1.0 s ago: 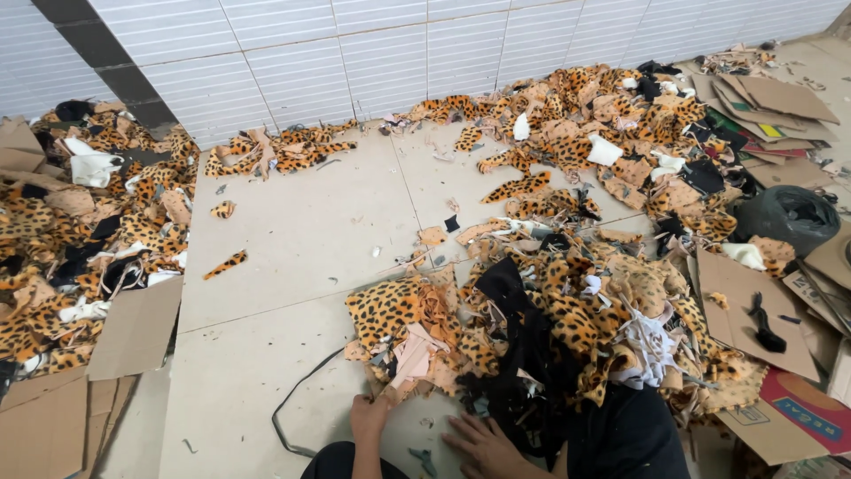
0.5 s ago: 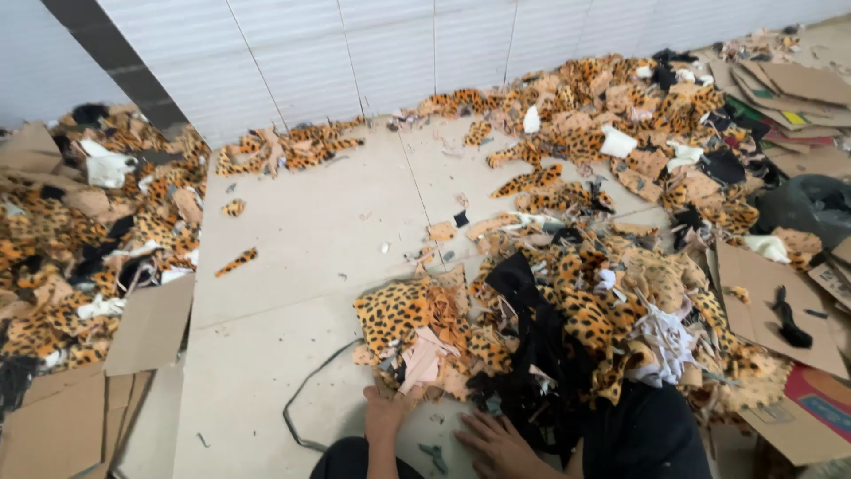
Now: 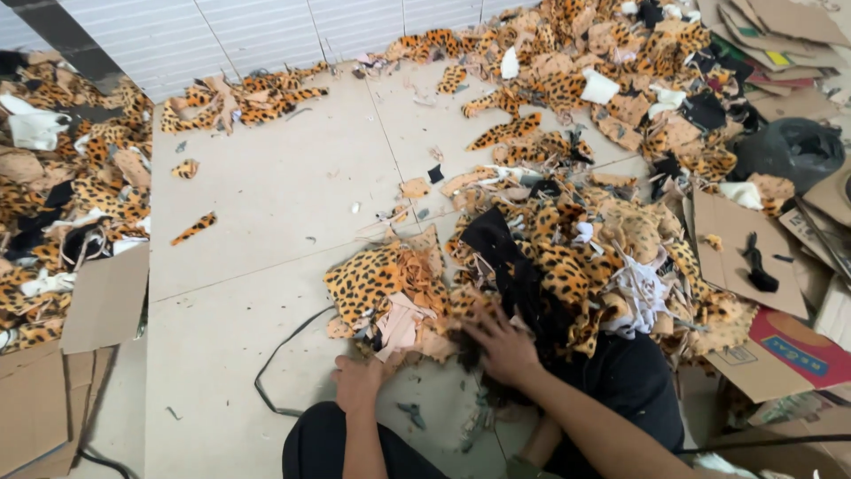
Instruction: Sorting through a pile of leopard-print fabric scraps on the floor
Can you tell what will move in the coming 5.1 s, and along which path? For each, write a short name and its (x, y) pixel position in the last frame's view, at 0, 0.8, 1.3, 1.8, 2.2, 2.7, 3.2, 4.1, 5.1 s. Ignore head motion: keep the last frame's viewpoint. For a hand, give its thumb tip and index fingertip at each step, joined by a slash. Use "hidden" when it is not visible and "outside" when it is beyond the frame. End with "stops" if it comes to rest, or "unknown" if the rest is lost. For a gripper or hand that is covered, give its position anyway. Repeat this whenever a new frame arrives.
left hand: (371, 360)/(346, 363) (368, 369)/(353, 361) (369, 392)/(354, 375) (348, 354)/(348, 350) (360, 348)/(357, 347) (356, 346)/(351, 327) (352, 352)/(349, 328) (349, 345)/(327, 340) (345, 355)/(331, 354)
right hand: (484, 356)/(462, 319) (440, 351)/(459, 313) (442, 349)/(458, 324) (454, 337)/(467, 325) (446, 338)/(457, 314) (414, 323)/(404, 286) (394, 286)/(404, 282) (442, 307)/(458, 300) (437, 360)/(422, 343)

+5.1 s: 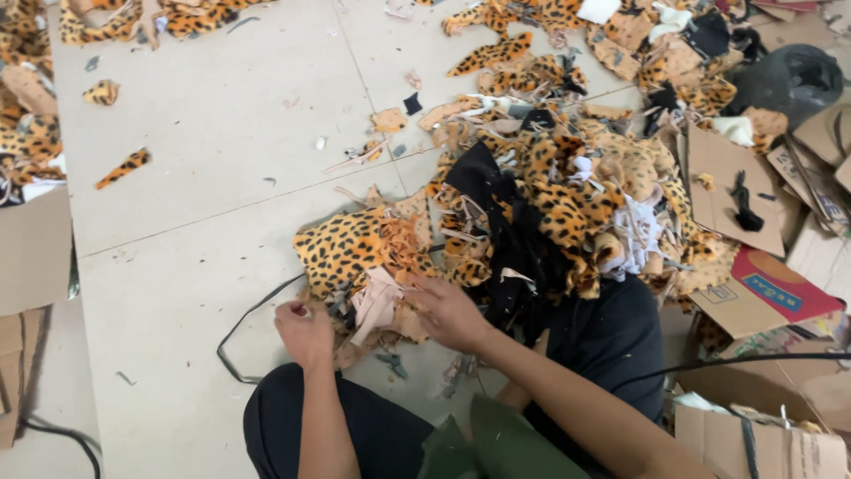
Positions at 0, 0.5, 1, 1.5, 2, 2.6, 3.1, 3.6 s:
small leopard-print fabric scrap: hidden (564, 225) (553, 233) (571, 232) (461, 293) (349, 328) (324, 338) (370, 321)
left hand: (317, 308)/(301, 308) (488, 260)/(488, 258) (533, 242)/(527, 237) (557, 206)/(551, 212) (460, 294)/(441, 263) (336, 333)/(331, 329) (299, 334)/(296, 327) (370, 324)/(358, 300)
right hand: (418, 310)/(401, 293) (547, 252)/(564, 226) (558, 264)/(591, 227) (572, 266)/(592, 228) (479, 321)/(487, 269) (457, 310)/(454, 272) (464, 301)/(457, 279) (396, 346)/(396, 299)

